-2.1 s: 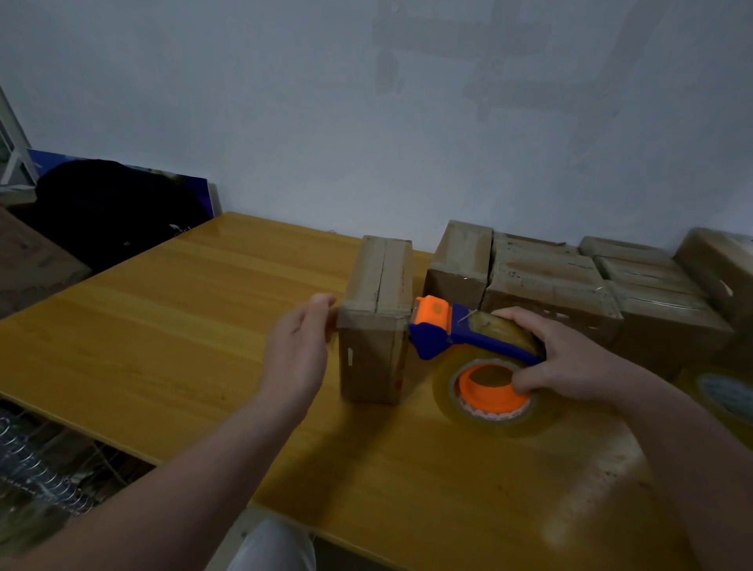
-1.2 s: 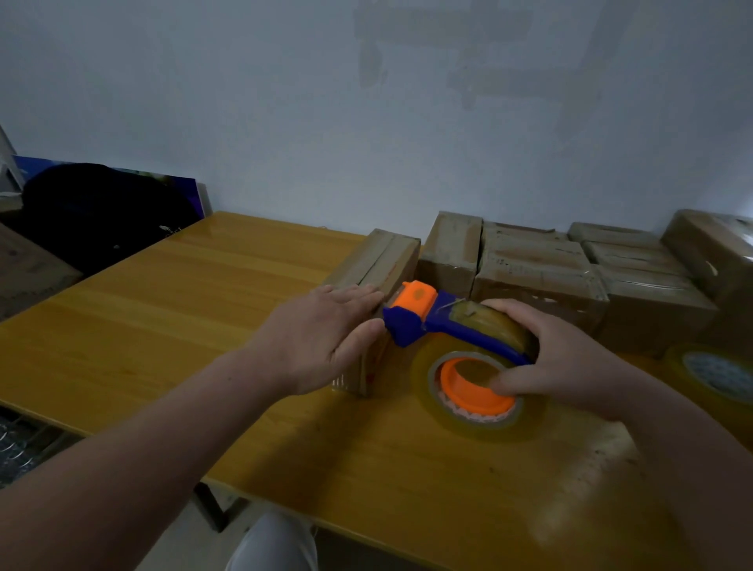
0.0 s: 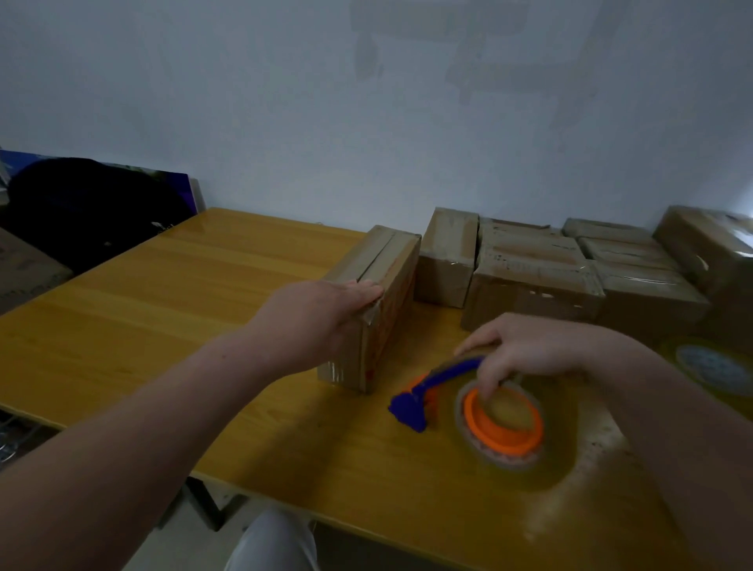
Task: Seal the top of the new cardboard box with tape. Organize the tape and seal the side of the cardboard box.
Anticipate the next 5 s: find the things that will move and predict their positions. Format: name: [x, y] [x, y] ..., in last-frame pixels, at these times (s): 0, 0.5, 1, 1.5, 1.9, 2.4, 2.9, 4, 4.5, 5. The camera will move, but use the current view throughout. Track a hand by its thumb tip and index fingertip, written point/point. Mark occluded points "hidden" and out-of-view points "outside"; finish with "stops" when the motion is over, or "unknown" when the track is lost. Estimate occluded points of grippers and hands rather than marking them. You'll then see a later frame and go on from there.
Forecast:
narrow cardboard box with red print: [372, 304] [370, 306] [366, 306] [353, 313] [340, 350] [353, 364] [353, 363] [355, 334] [371, 351] [371, 346]
orange and blue tape dispenser with tape roll: [492, 410] [486, 376] stops
left hand: [353, 311]/[394, 268] [362, 301]/[392, 271] [362, 303]/[379, 290] [350, 243]/[369, 238] [387, 226]/[399, 220] [392, 266]/[348, 203] [395, 269]/[372, 253] [364, 257]/[358, 218] [374, 294]/[394, 279] [369, 302]/[394, 287]
right hand: [466, 392]/[443, 355] [478, 370]/[478, 317] [372, 353]/[379, 280] [402, 274]/[397, 235] [394, 255]/[389, 241] [402, 260]/[414, 276] [433, 211]/[433, 264] [378, 215]/[385, 233] [329, 335]/[327, 329] [350, 419]/[326, 340]

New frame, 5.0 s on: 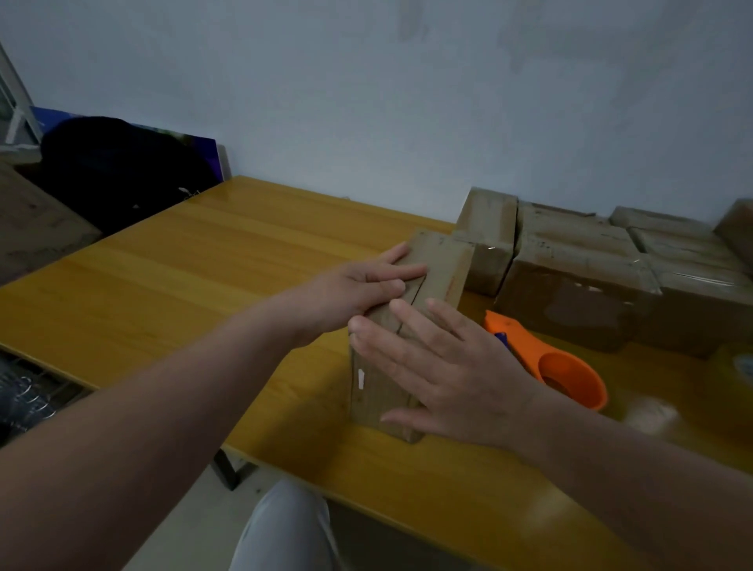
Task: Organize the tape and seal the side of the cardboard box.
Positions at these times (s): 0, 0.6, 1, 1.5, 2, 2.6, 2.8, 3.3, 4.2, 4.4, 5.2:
narrow cardboard box with red print: [406, 330] [415, 334] [427, 346] [402, 333] [446, 348] [437, 311] [434, 307] [436, 306] [436, 306] [438, 298] [438, 298]
orange and blue tape dispenser with tape roll: [549, 365] [549, 365] [549, 365] [547, 369] [578, 354] [594, 337] [624, 304] [633, 304] [601, 344] [578, 355] [544, 371]
left hand: [408, 283]/[434, 269] [425, 293]/[442, 270] [461, 289]/[449, 279] [419, 309]/[446, 232] [417, 288]/[510, 274] [425, 307]/[496, 295] [480, 276]/[491, 241] [469, 244]/[475, 252] [377, 277]/[370, 295] [386, 283]/[382, 303] [392, 292]/[395, 263]
right hand: [380, 405]/[361, 321] [413, 411]/[387, 341] [488, 413]/[475, 401] [520, 369]/[530, 326] [529, 336]/[563, 303] [586, 358]/[592, 294] [611, 327]/[625, 251] [593, 327]/[619, 231] [597, 363]/[581, 288] [578, 378]/[560, 301] [542, 399]/[537, 314]

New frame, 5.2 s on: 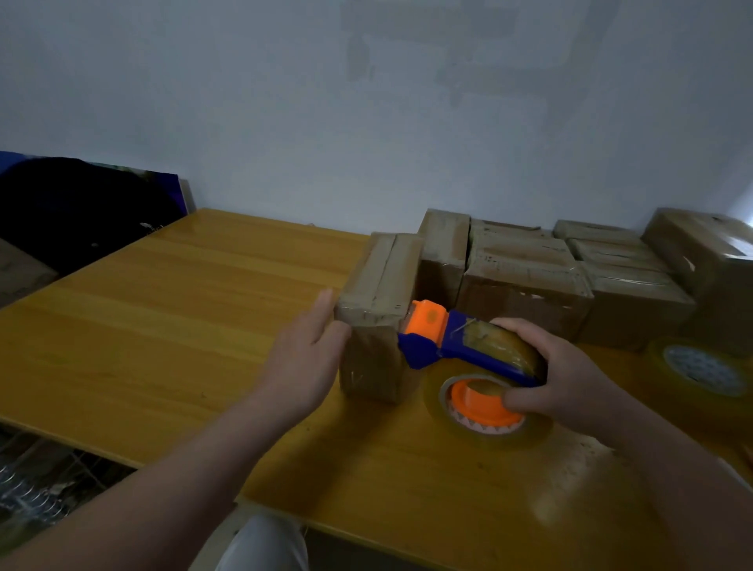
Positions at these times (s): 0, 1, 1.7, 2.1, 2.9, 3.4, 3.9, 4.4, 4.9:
narrow cardboard box with red print: [379, 316] [416, 319] [399, 316] [398, 315] [407, 321] [399, 321] [366, 341] [392, 387] [387, 390]
orange and blue tape dispenser with tape roll: [478, 374] [541, 397] [514, 388] [528, 369] [543, 397] [516, 363] [533, 402] stops
left hand: [343, 313]/[347, 285] [395, 350]/[425, 294] [385, 327]/[431, 282] [392, 317]/[438, 289] [403, 307]/[441, 275] [386, 313]/[404, 298] [397, 206]/[411, 213] [431, 269]/[434, 276] [445, 289]/[448, 272]
right hand: [489, 402]/[478, 324] [535, 408]/[512, 335] [517, 379]/[477, 355] [517, 349]/[474, 321] [510, 367]/[518, 372] [511, 365]/[516, 345] [481, 284]/[480, 257] [463, 303]/[454, 262] [470, 285]/[476, 269]

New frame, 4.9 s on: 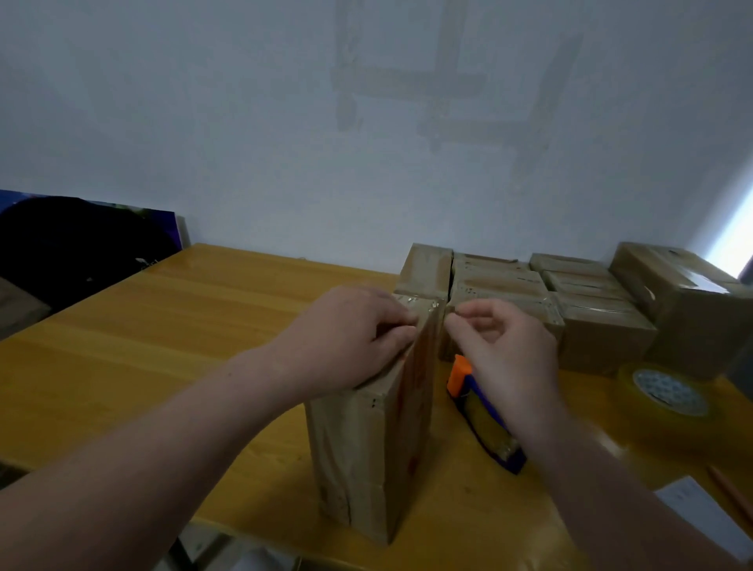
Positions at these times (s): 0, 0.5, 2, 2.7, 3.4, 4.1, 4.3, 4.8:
narrow cardboard box with red print: [373, 412] [377, 410] [389, 349] [399, 373] [400, 371] [402, 371] stops
left hand: [424, 321]/[428, 305] [398, 322]/[364, 283] [368, 316]/[382, 284] [358, 319]/[377, 336] [350, 309]/[381, 331] [354, 311]/[384, 332] [356, 311]/[382, 333] [418, 394]/[408, 341]
right hand: [448, 316]/[453, 302] [413, 309]/[421, 318] [391, 290]/[384, 290] [382, 434]/[369, 347] [391, 431]/[372, 357] [391, 422]/[367, 348] [400, 435]/[377, 361] [438, 387]/[427, 337]

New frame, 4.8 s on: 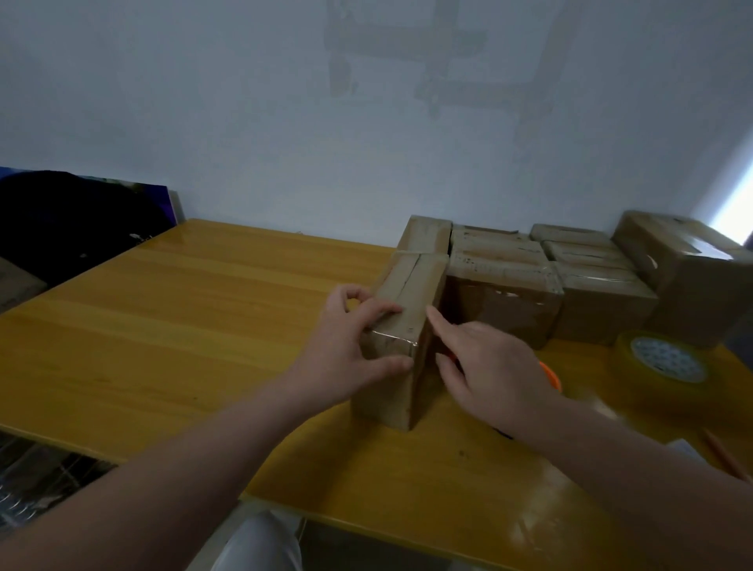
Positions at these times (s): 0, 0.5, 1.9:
narrow cardboard box with red print: [400, 337] [349, 294] [380, 241]
left hand: [412, 360]/[403, 308] [363, 311]/[316, 251] [397, 244]/[369, 207]
right hand: [433, 354]/[422, 305] [403, 340]/[378, 300] [454, 266]/[445, 271]

